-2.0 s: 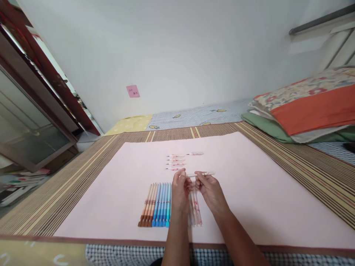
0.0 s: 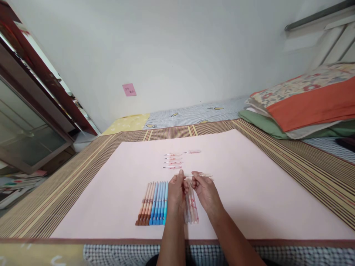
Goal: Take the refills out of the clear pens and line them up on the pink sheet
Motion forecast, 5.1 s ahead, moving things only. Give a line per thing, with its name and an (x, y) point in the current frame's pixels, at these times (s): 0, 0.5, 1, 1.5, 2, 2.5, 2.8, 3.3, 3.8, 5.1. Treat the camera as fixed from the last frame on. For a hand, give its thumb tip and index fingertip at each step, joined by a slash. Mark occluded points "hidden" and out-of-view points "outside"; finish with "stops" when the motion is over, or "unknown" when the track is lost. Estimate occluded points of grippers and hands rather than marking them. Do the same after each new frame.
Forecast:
clear pen barrel with orange print: (203, 175) (204, 175) (204, 172) (189, 174) (182, 189) (190, 198) (192, 199) (192, 199) (196, 201) (195, 198)
white refill with dark tip: (188, 176) (189, 175) (187, 174) (180, 169) (180, 169) (190, 173) (191, 176) (205, 170) (195, 170) (199, 152)
clear pen grip section: (180, 176) (179, 174) (175, 174) (172, 174) (172, 173) (181, 174) (181, 174) (183, 175) (187, 175) hidden
left hand: (185, 170)/(185, 179) (184, 172)/(182, 173) (174, 173)/(176, 174) (170, 173)/(172, 174) (171, 171)/(172, 174) (181, 172)/(182, 176) (183, 172)/(185, 173) (184, 173)/(184, 170) (191, 174)/(190, 174) (187, 172)/(191, 171)
right hand: (193, 172)/(194, 178) (200, 169)/(195, 172) (199, 169)/(201, 174) (199, 172)/(199, 174) (176, 191)/(184, 190) (196, 172)/(195, 167) (195, 177)/(188, 176) (211, 174)/(209, 176) (196, 173)/(195, 175) (199, 154)/(199, 154)

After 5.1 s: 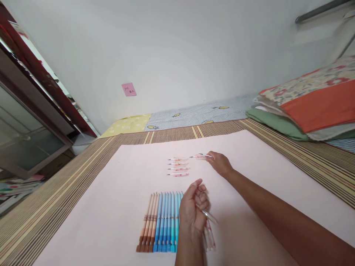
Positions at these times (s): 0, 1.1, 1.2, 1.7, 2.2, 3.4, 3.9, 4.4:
clear pen barrel with orange print: (209, 215) (209, 216) (210, 216) (209, 216) (209, 216) (209, 216) (207, 214) (205, 205)
white refill with dark tip: (206, 156) (202, 162) (201, 160) stops
left hand: (197, 182)/(201, 180) (198, 182)/(201, 181) (199, 182)/(202, 181) (199, 181)/(202, 181) (199, 182)/(201, 181) (199, 182)/(202, 181) (191, 180)/(197, 180) (174, 180)/(186, 176)
right hand: (207, 158)/(207, 158) (212, 161)/(209, 160) (212, 162)/(209, 162) (207, 173)/(203, 167) (209, 168)/(209, 163) (203, 170)/(202, 166) (203, 170)/(201, 166) (201, 206)/(202, 207)

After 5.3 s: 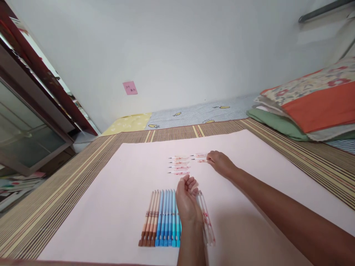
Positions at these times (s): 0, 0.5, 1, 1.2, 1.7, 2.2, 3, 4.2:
right hand: (209, 160)/(209, 162) (208, 157)/(208, 160) (208, 157)/(208, 159) (209, 156)/(209, 160) (210, 158)/(211, 156) (210, 158)/(211, 158) (210, 158)/(210, 158) (214, 159)/(215, 157)

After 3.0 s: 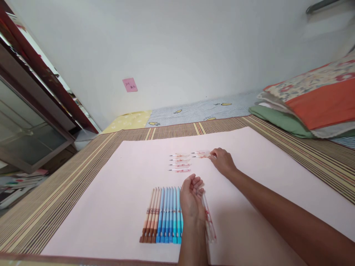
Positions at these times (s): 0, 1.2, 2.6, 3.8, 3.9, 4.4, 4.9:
clear pen barrel with pink print: (210, 220) (210, 220) (210, 220) (219, 221) (220, 218) (215, 213) (248, 210)
clear pen grip section: hidden hidden hidden (204, 196) (206, 195) (203, 192) (225, 195)
right hand: (211, 156)/(211, 156) (215, 157)/(216, 155) outside (221, 227)/(214, 219) (226, 223)/(219, 214) (219, 218)/(220, 213) (257, 213)/(257, 217)

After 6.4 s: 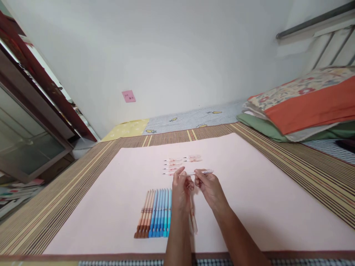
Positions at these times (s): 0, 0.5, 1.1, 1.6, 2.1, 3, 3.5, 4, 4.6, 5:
clear pen barrel with pink print: (205, 172) (205, 171) (204, 172) (205, 172) (204, 172) (188, 187) (190, 193) (195, 199) stops
white refill with dark tip: (191, 174) (191, 173) (190, 174) (189, 174) (189, 175) (179, 169) (178, 168) (191, 175) (195, 177) (204, 170)
clear pen grip section: (182, 175) (181, 174) (180, 175) (179, 174) (177, 176) (173, 178) (172, 177) (184, 177) (184, 177) (189, 179)
left hand: (185, 170)/(186, 172) (185, 171)/(186, 170) (181, 169)/(185, 177) (181, 169)/(185, 174) (179, 170)/(182, 179) (171, 173)/(174, 174) (171, 171)/(174, 176) (186, 174)/(184, 179) (185, 175)/(182, 179) (186, 176)/(185, 176)
right hand: (195, 170)/(197, 176) (196, 169)/(198, 175) (195, 169)/(197, 175) (195, 169)/(197, 175) (195, 170)/(196, 173) (185, 179)/(188, 182) (186, 180)/(190, 183) (196, 174)/(190, 173) (203, 177)/(198, 179) (205, 174)/(201, 175)

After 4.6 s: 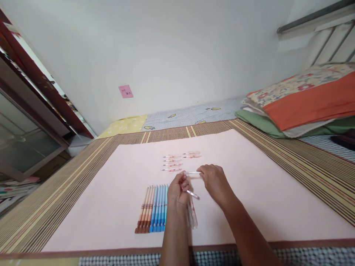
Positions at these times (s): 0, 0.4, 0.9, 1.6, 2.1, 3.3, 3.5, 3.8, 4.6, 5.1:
white refill with dark tip: (194, 173) (204, 166) (203, 165) (198, 156) (197, 155) (195, 154) (196, 162) stops
clear pen grip section: (184, 174) (188, 175) (194, 172) hidden hidden hidden hidden hidden hidden hidden
right hand: (202, 173)/(198, 175) (205, 170)/(201, 171) (203, 170)/(201, 170) (199, 159)/(198, 159) (200, 158)/(198, 158) (199, 158)/(197, 158) (198, 161)/(197, 163) (197, 161)/(196, 162) (204, 160)/(207, 161) (202, 159)/(206, 161)

